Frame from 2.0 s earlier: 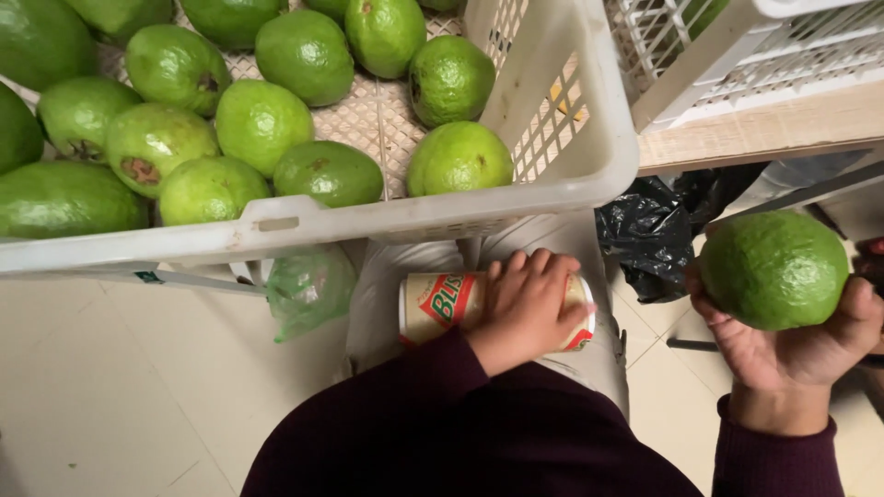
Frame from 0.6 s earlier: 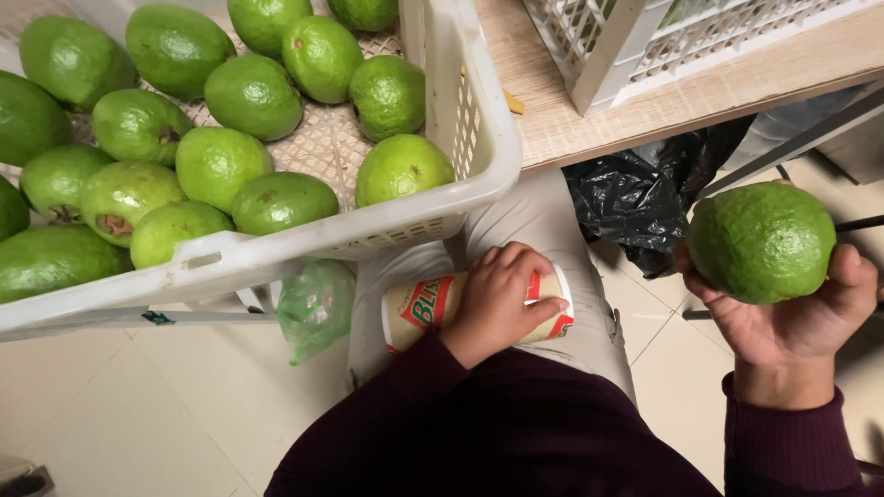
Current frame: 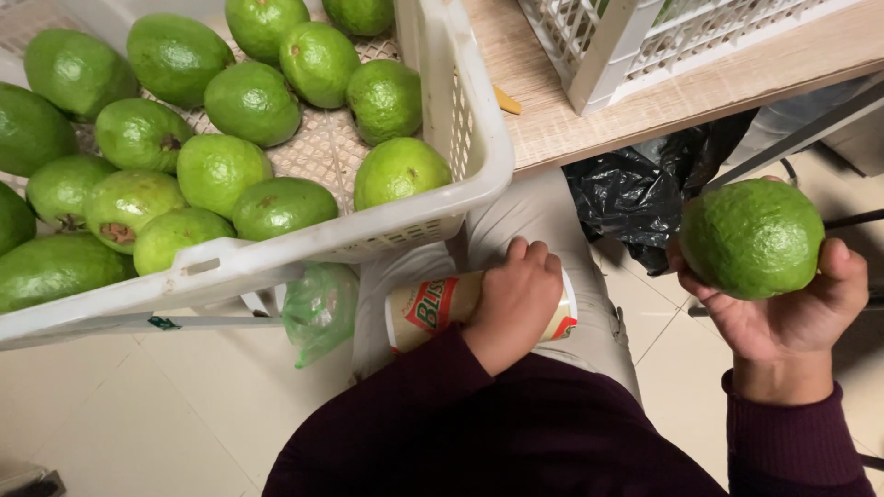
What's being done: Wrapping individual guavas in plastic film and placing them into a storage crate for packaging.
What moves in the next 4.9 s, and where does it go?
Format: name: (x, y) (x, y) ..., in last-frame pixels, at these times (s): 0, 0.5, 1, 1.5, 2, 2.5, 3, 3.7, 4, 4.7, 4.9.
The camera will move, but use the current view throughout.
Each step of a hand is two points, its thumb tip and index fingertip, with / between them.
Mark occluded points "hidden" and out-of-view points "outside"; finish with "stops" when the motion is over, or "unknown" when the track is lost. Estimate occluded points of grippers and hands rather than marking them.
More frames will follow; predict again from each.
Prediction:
round green guava: (753, 237) (695, 248) (560, 241) (632, 298) (593, 239) (529, 261) (518, 256) (456, 317) (460, 318) (469, 321) (471, 321)
roll of plastic film: (479, 309) (481, 309) (482, 308) (480, 296) (477, 296) (489, 303) (484, 306) (460, 330) (463, 328) (480, 335) (480, 335)
left hand: (539, 275)/(541, 279) (543, 300)/(555, 298) (560, 312)/(554, 313) (541, 292)/(539, 287) (545, 314)/(556, 305) (509, 332)/(509, 327) (498, 341)/(496, 332) (517, 360)/(514, 380) (525, 330)/(521, 322) (494, 275)/(489, 271) (493, 276)/(488, 271)
right hand: (831, 251)/(772, 194) (752, 257)/(707, 198) (583, 248)/(556, 195) (673, 279)/(632, 253) (635, 242)/(585, 196) (553, 260)/(512, 221) (537, 257)/(494, 215) (476, 343)/(428, 303) (487, 322)/(452, 298) (521, 265)/(508, 255) (528, 284)/(538, 285)

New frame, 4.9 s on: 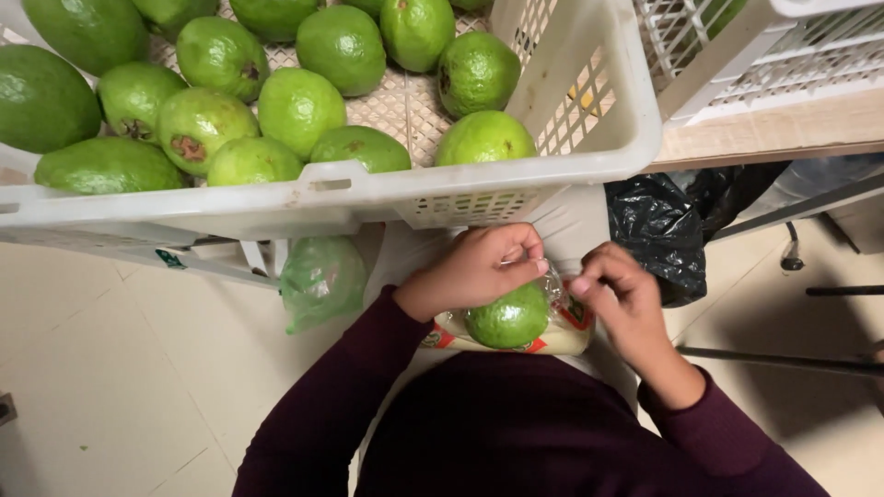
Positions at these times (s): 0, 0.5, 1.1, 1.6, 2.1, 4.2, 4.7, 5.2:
round green guava: (507, 312) (506, 316) (513, 326) (513, 313) (496, 313) hidden (497, 299) (516, 297)
left hand: (537, 272)/(533, 266) (539, 278)/(535, 273) (549, 284)/(545, 289) (543, 262)/(530, 272) (517, 267)/(522, 272) unknown
right hand: (567, 286)/(576, 290) (576, 289)/(576, 295) (578, 247)/(579, 254) (572, 258)/(571, 244) (496, 346)/(467, 316) (496, 256)/(500, 264) (532, 315)/(487, 262) (509, 314)/(502, 262)

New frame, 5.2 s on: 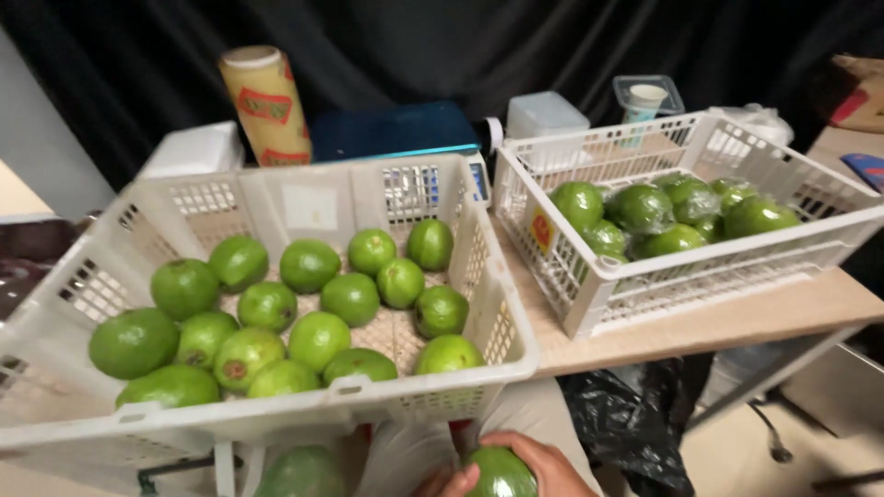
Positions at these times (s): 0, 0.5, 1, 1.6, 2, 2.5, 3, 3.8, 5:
round green guava: (497, 476) outside (489, 482) (484, 457) (477, 447) (476, 448) (480, 451) (474, 452) (486, 453)
small yellow-handled knife: hidden hidden hidden hidden outside outside (564, 474) outside outside
right hand: (492, 494)/(482, 443) (518, 446)/(507, 438) (515, 311)/(522, 293) (638, 489)/(630, 472) outside outside/(556, 496) outside/(571, 476) outside outside

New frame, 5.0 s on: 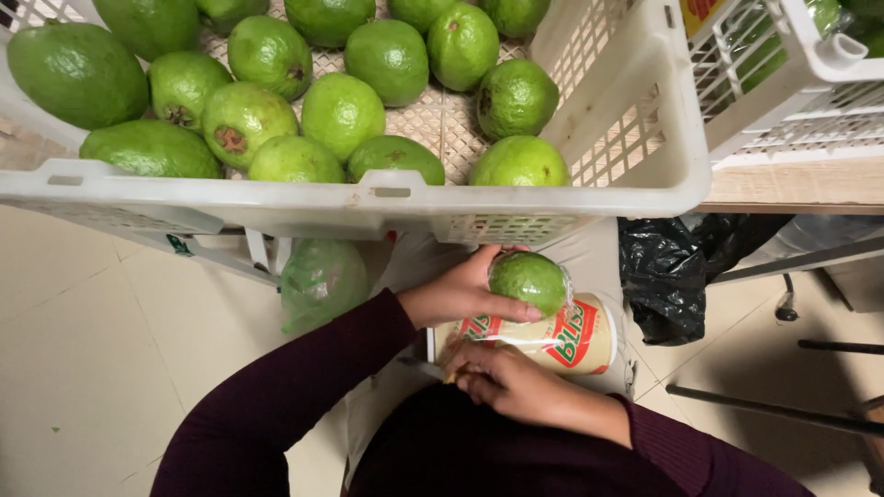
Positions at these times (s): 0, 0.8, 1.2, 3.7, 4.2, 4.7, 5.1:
round green guava: (528, 284) (516, 280) (495, 275) outside outside stops
roll of plastic film: (522, 335) (522, 335) hidden hidden hidden (537, 308) (537, 316)
left hand: (533, 314)/(532, 256) (514, 283)/(491, 243) (484, 278)/(504, 248) unknown
right hand: (464, 383)/(447, 385) (639, 238)/(628, 199) (642, 277)/(624, 271) outside outside (452, 88)/(445, 14) (473, 86)/(439, 29)

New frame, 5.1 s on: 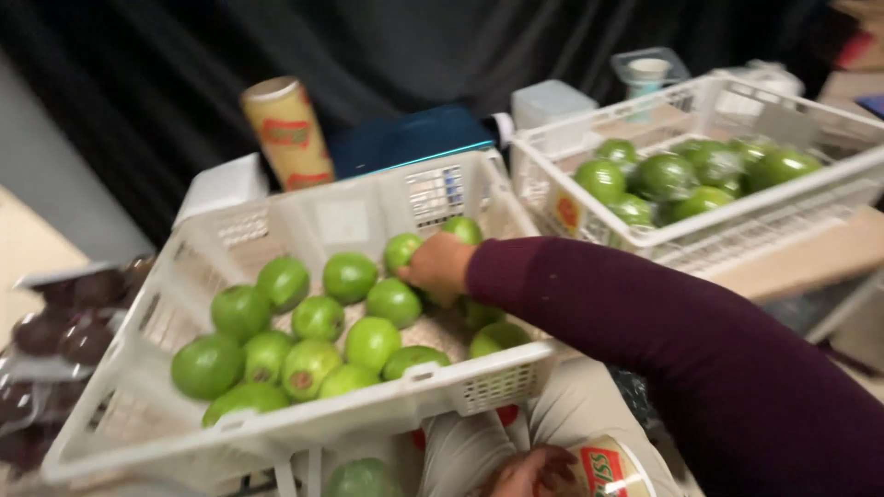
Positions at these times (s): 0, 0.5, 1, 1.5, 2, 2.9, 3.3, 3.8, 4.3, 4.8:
green guava with brown blossom end: (439, 283) (573, 216) (796, 349) (770, 371) (763, 375) (759, 376) (760, 377) (760, 380) (646, 411) (587, 416)
left hand: outside/(571, 459) outside/(575, 452) outside/(593, 436) outside/(626, 444) outside/(620, 444) (627, 470)/(612, 438) (609, 451)/(610, 452) (596, 453)/(607, 451) outside/(655, 486) (634, 473)/(643, 465)
right hand: (446, 302)/(414, 276) (557, 266)/(579, 167) (807, 390)/(812, 317) (777, 409)/(784, 344) (768, 414)/(776, 348) (763, 413)/(773, 349) (764, 416)/(776, 350) (763, 417)/(775, 353) (648, 451)/(642, 380) (586, 445)/(576, 385)

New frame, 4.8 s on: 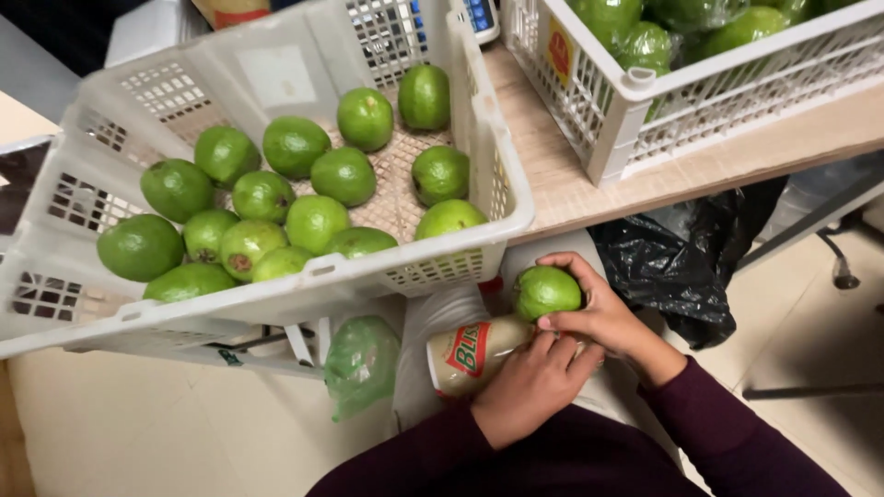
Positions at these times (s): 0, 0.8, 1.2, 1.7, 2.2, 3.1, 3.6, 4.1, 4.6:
green guava with brown blossom end: (547, 295) (546, 296) (533, 293) (508, 333) (527, 382) (507, 351) (510, 355) (511, 359) (493, 353)
roll of plastic film: (511, 351) (513, 355) (513, 354) (510, 370) (509, 365) (499, 369) stops
left hand: (582, 351)/(592, 344) (546, 406)/(540, 353) (523, 372)/(510, 371) (555, 383)/(536, 391) (548, 353)/(537, 350) (524, 318)/(525, 322) (523, 317)/(523, 316) (522, 325)/(521, 322) (504, 321)/(504, 319)
right hand: (541, 322)/(543, 265) (539, 326)/(541, 272) (524, 324)/(525, 269) (512, 357)/(490, 312) (528, 336)/(513, 353) (575, 311)/(576, 314) (549, 288)/(547, 286) (566, 302)/(559, 292) (491, 392)/(469, 367)

